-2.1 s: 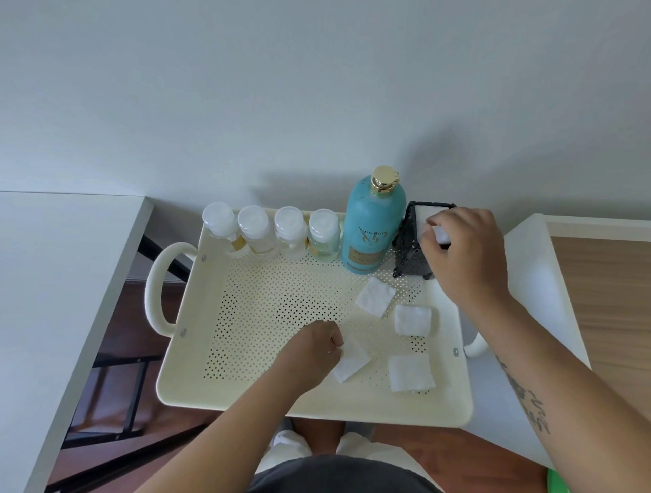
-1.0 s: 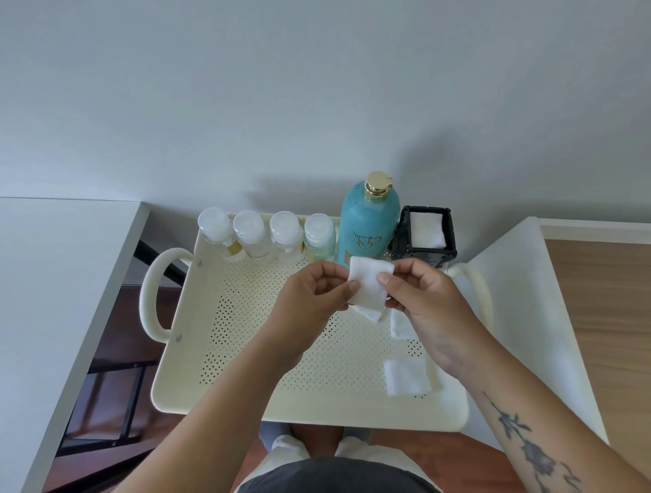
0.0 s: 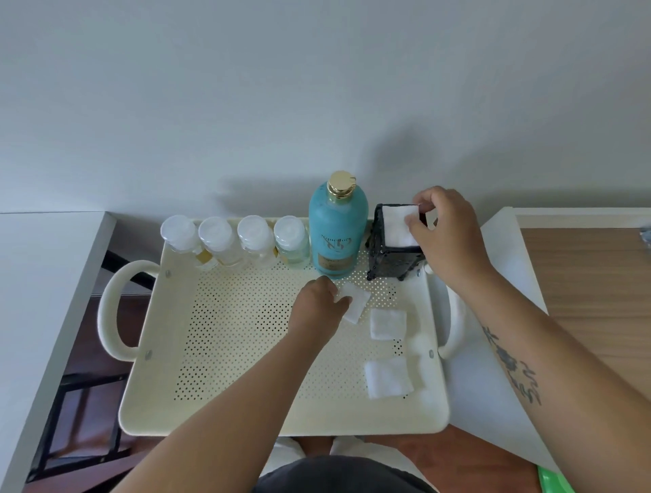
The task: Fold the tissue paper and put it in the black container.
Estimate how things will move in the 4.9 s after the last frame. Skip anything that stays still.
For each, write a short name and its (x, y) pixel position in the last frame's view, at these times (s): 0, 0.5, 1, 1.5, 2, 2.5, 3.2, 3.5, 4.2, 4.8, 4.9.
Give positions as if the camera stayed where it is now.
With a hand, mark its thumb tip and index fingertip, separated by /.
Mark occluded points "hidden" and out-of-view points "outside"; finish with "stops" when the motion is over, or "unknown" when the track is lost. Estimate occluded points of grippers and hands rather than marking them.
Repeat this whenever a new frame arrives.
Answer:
white square tissue pad: (353, 302) (347, 308) (345, 310) (348, 311) (370, 294) (407, 224) (398, 225) (395, 220) (396, 222) (400, 225) (400, 225)
white square tissue pad: (388, 377) (388, 377) (388, 377) (388, 377) (388, 377) (388, 377) (380, 373) (349, 357) (337, 329) (345, 327) (346, 327)
white square tissue pad: (388, 377) (388, 377) (388, 377) (388, 377) (388, 377) (388, 377) (380, 373) (349, 357) (337, 329) (342, 326) (343, 326)
left hand: (346, 296)/(332, 290) (324, 306)/(329, 298) (330, 301)/(328, 300) (339, 310)/(337, 308) (356, 306)/(352, 303) (375, 364)/(366, 351) (365, 367)/(365, 355) (340, 355)/(338, 342) (326, 328)/(329, 332) (336, 324)/(328, 332) (338, 325)/(332, 332)
right hand: (412, 216)/(414, 204) (399, 242)/(397, 236) (388, 242)/(393, 230) (393, 267)/(390, 265) (386, 280)/(384, 280) (421, 211)/(422, 211) (404, 228)/(409, 211) (384, 247)/(392, 241) (389, 247)/(392, 239) (360, 326)/(356, 329) (358, 324)/(355, 329)

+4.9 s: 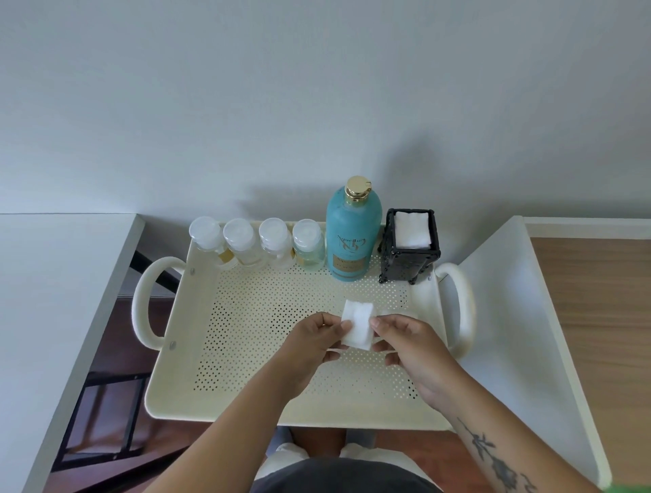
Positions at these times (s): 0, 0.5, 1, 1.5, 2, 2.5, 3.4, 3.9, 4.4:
white square tissue pad: (359, 325) (370, 326) (400, 255) (412, 227) (408, 226) (409, 225) hidden hidden hidden
white square tissue pad: (356, 324) (349, 318) (324, 293) (323, 287) (328, 280) (341, 269) (419, 225) (415, 227) (410, 227)
left hand: (351, 322)/(345, 330) (341, 319)/(333, 325) (316, 299)/(312, 301) (316, 293)/(311, 295) (321, 286)/(318, 288) (333, 276)/(330, 279) (385, 292)/(382, 294) (395, 314)/(390, 295) (390, 310)/(389, 304)
right hand: (371, 322)/(368, 327) (378, 320)/(374, 323) (419, 249)/(415, 250) (428, 217)/(430, 206) (384, 258)/(403, 223) (381, 253)/(397, 229) (439, 215)/(436, 214) (433, 219)/(437, 213) (411, 250)/(413, 244)

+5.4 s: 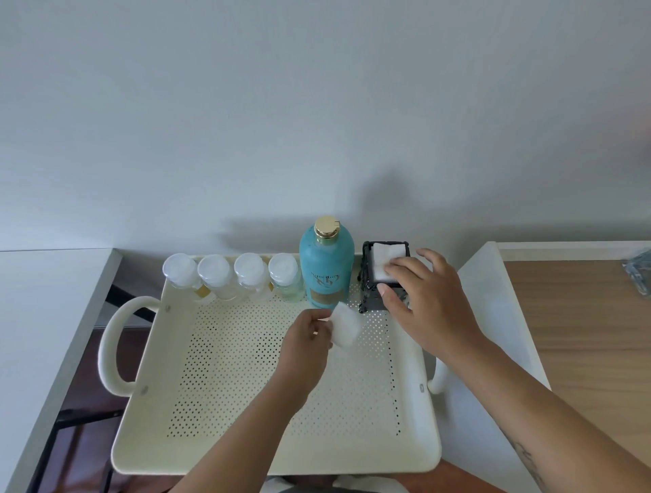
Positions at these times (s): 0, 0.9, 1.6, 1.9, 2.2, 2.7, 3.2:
white square tissue pad: (345, 324) (380, 280) (385, 260) (383, 258) (384, 261) (384, 254) (382, 252)
left hand: (324, 323)/(332, 316) (337, 304)/(343, 301) (310, 358)/(294, 325) stops
right hand: (387, 285)/(389, 273) (395, 274)/(400, 262) (398, 246)/(400, 236) (382, 283)/(384, 262) (372, 292)/(382, 271) (361, 296)/(377, 260) (358, 288)/(376, 255)

